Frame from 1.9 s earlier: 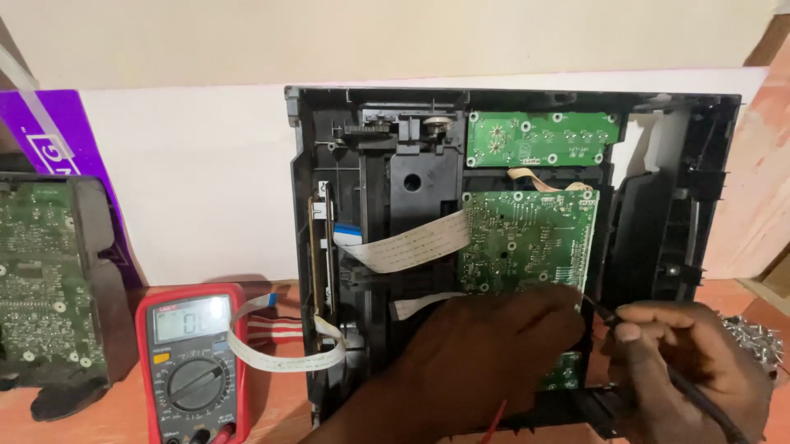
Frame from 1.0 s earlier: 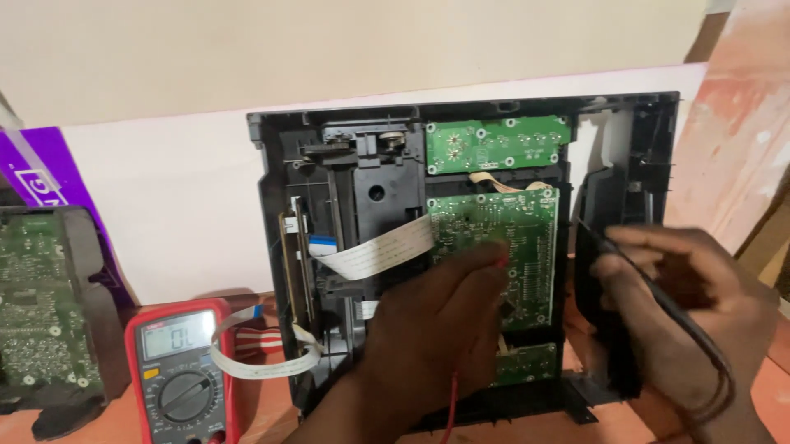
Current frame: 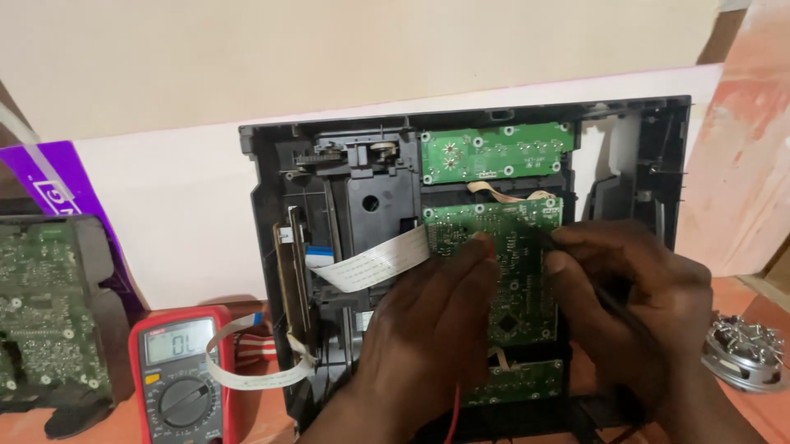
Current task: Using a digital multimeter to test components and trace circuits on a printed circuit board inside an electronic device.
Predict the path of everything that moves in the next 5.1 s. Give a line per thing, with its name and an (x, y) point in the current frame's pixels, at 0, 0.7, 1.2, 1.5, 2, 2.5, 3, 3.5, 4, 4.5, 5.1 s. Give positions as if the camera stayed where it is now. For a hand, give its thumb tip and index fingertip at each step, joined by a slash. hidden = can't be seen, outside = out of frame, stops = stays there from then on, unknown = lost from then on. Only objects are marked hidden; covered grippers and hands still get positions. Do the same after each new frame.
black multimeter probe: (586, 277) (567, 291) (566, 294) (562, 297) (558, 304) (555, 301) (563, 294) (569, 296) (562, 299) stops
left hand: (475, 299)/(495, 265) (461, 295)/(489, 254) (470, 285)/(488, 257) (470, 287)/(487, 257) (474, 287)/(490, 257) (455, 314)/(484, 259) (456, 308)/(484, 261) (462, 305)/(490, 259) (463, 305)/(490, 263) (467, 299)/(490, 262) (463, 307)/(489, 257)
right hand: (557, 259)/(562, 234) (532, 276)/(532, 246) (533, 278)/(529, 248) (529, 279)/(526, 255) (521, 284)/(522, 253) (521, 283)/(513, 250) (530, 282)/(523, 252) (537, 274)/(531, 251) (530, 278)/(526, 253) stops

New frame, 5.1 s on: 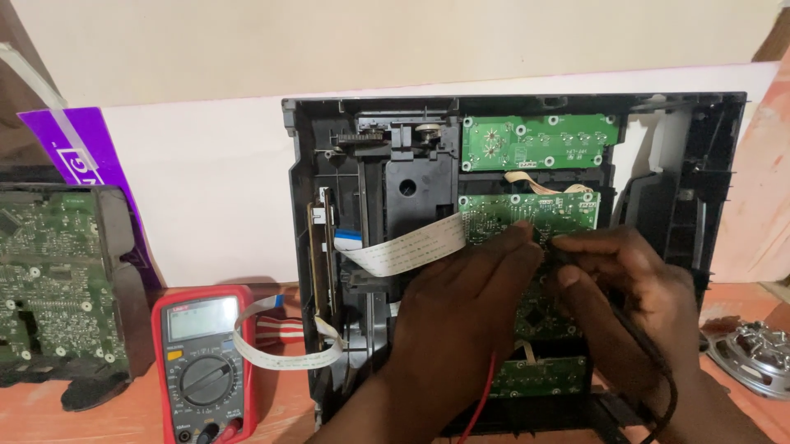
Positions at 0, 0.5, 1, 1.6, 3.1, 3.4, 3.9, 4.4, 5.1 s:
red multimeter probe: (526, 226) (487, 376) (523, 250) (522, 246) (517, 246) (520, 247) (521, 248) (520, 248) (556, 256)
black multimeter probe: (601, 296) (604, 287) (610, 286) (601, 278) (599, 281) (598, 281) (598, 280) (596, 280) (668, 287)
left hand: (502, 299)/(534, 249) (512, 306)/(526, 301) (525, 291)/(535, 282) (509, 288)/(531, 270) (515, 287)/(534, 274) (514, 287)/(535, 274) (507, 287)/(533, 279) (509, 288)/(533, 278) (543, 299)/(564, 292)
right hand: (567, 270)/(561, 246) (568, 267)/(579, 249) (566, 269)/(571, 246) (564, 271)/(564, 240) (567, 271)/(568, 243) (568, 272)/(570, 245) (567, 271)/(570, 240) (566, 271)/(568, 242) (637, 244)/(645, 247)

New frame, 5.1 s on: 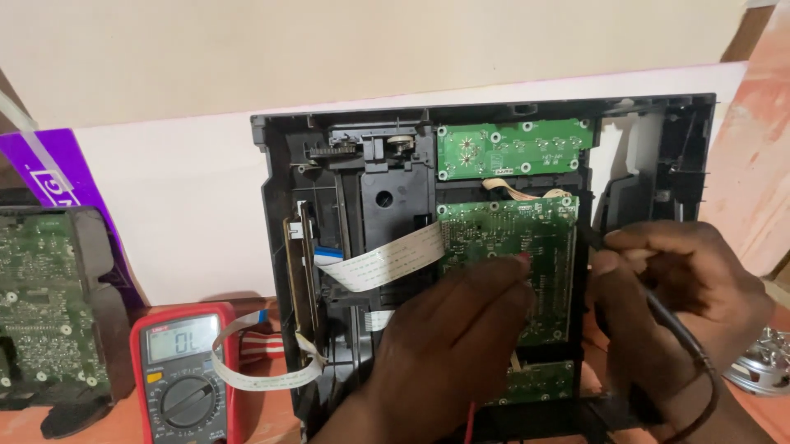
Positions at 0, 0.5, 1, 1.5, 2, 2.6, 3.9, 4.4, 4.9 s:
red multimeter probe: (523, 259) (527, 241) (557, 226) (559, 224) (576, 233) outside (465, 346) (465, 343) outside
black multimeter probe: (639, 286) (624, 285) (626, 279) (628, 276) (630, 272) (630, 338) (543, 384) (547, 392) (548, 394)
left hand: (513, 302)/(532, 295) (503, 312)/(535, 258) (548, 297)/(571, 264) (559, 286)/(572, 254) (582, 310)/(594, 274) (536, 424)/(540, 421) (477, 410)/(483, 403) (480, 438)/(468, 408) (468, 401)/(476, 384)
right hand: (608, 244)/(617, 247) (598, 249)/(599, 241) (600, 251)/(605, 233) (598, 249)/(599, 233) (603, 241)/(601, 236) (583, 317)/(590, 287) (517, 371)/(523, 345) stops

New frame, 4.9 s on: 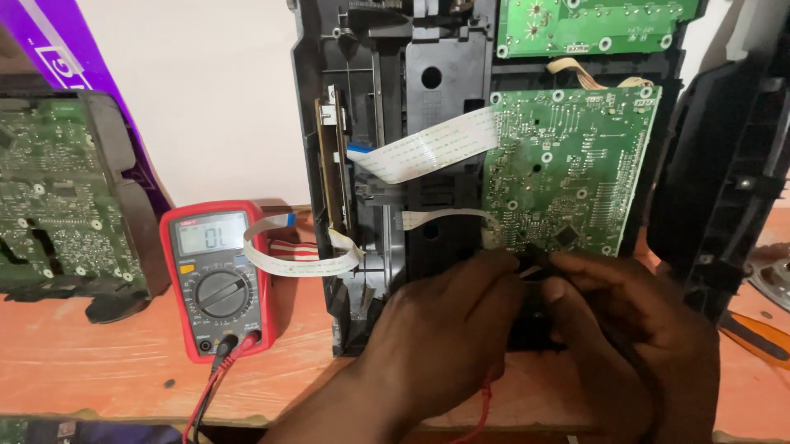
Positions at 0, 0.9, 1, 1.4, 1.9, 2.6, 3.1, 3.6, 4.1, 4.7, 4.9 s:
red multimeter probe: (488, 380) (486, 362) (486, 364) (485, 363) (479, 365) stops
left hand: (503, 311)/(513, 295) (485, 325)/(496, 335) (487, 321)/(501, 320) (488, 319)/(505, 304) (487, 316)/(505, 300) (484, 317)/(502, 305) (487, 312)/(504, 300) (485, 322)/(496, 307) (484, 329)/(496, 310) (475, 327)/(490, 324) (481, 328)/(494, 316)

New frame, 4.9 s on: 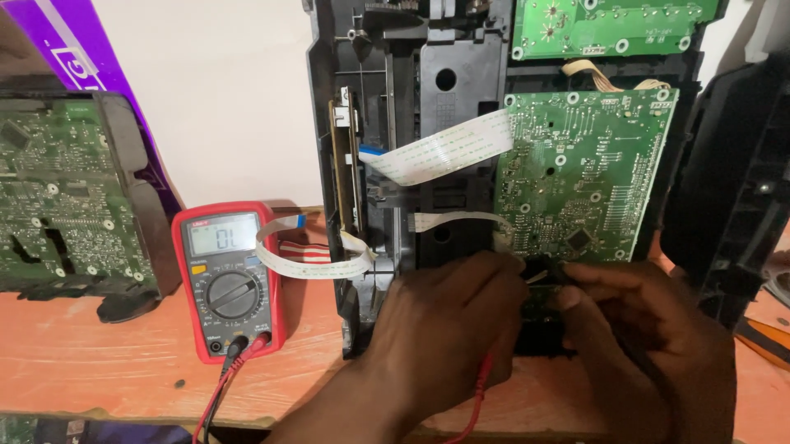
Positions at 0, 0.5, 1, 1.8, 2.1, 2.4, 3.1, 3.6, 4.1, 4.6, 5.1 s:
red multimeter probe: (485, 368) (485, 368) (483, 370) (481, 366) (483, 366) (481, 370) (482, 370) (517, 345) (567, 339) (577, 398) (556, 409)
black multimeter probe: (602, 321) (600, 319) (599, 322) (601, 321) (599, 321) (600, 323) (599, 322) (697, 320) (692, 306) (697, 313) (690, 316)
left hand: (491, 331)/(505, 319) (482, 336)/(501, 327) (479, 336)/(499, 332) (483, 331)/(493, 329) (483, 338)/(491, 339) (480, 336)/(491, 345) (484, 337)/(492, 337) (541, 303)/(555, 270) (599, 318)/(605, 283) (617, 328)/(628, 297) (565, 343)/(606, 319)
right hand: (564, 294)/(566, 276) (565, 293)/(563, 277) (568, 298)/(563, 278) (566, 297)/(565, 277) (566, 296)/(564, 277) (566, 298)/(563, 279) (562, 295)/(560, 278) (659, 283)/(655, 240) (651, 287)/(653, 246) (659, 284)/(661, 253) (650, 288)/(645, 256)

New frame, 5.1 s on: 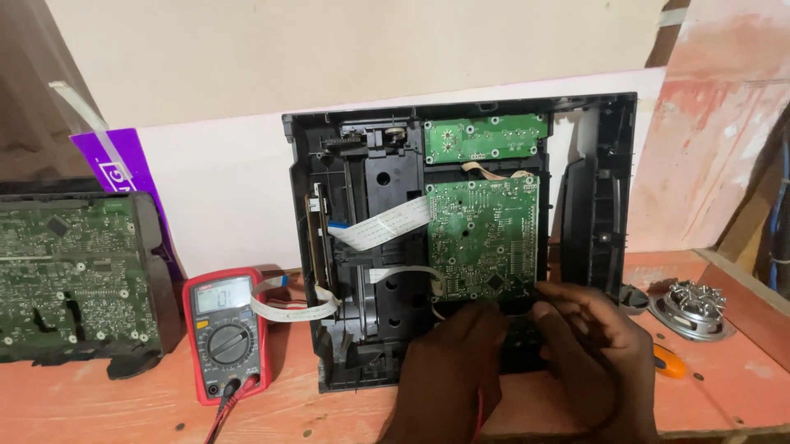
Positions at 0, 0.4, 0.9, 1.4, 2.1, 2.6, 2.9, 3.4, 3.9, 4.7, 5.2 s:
red multimeter probe: (480, 401) (488, 346) (494, 359) (487, 346) stops
black multimeter probe: (570, 327) (581, 328) (572, 307) (573, 298) (576, 289) (576, 293) stops
left hand: (485, 353)/(507, 331) (503, 311)/(519, 270) (512, 299)/(520, 286) (500, 303)/(506, 288) (499, 306)/(508, 283) (495, 293)/(507, 279) (498, 295)/(502, 283) (491, 294)/(504, 282) (496, 290)/(508, 280) (488, 307)/(503, 287) (488, 304)/(503, 289)
right hand: (542, 309)/(540, 287) (553, 307)/(556, 287) (557, 296)/(561, 270) (557, 293)/(560, 266) (562, 283)/(562, 262) (562, 283)/(558, 263) stops

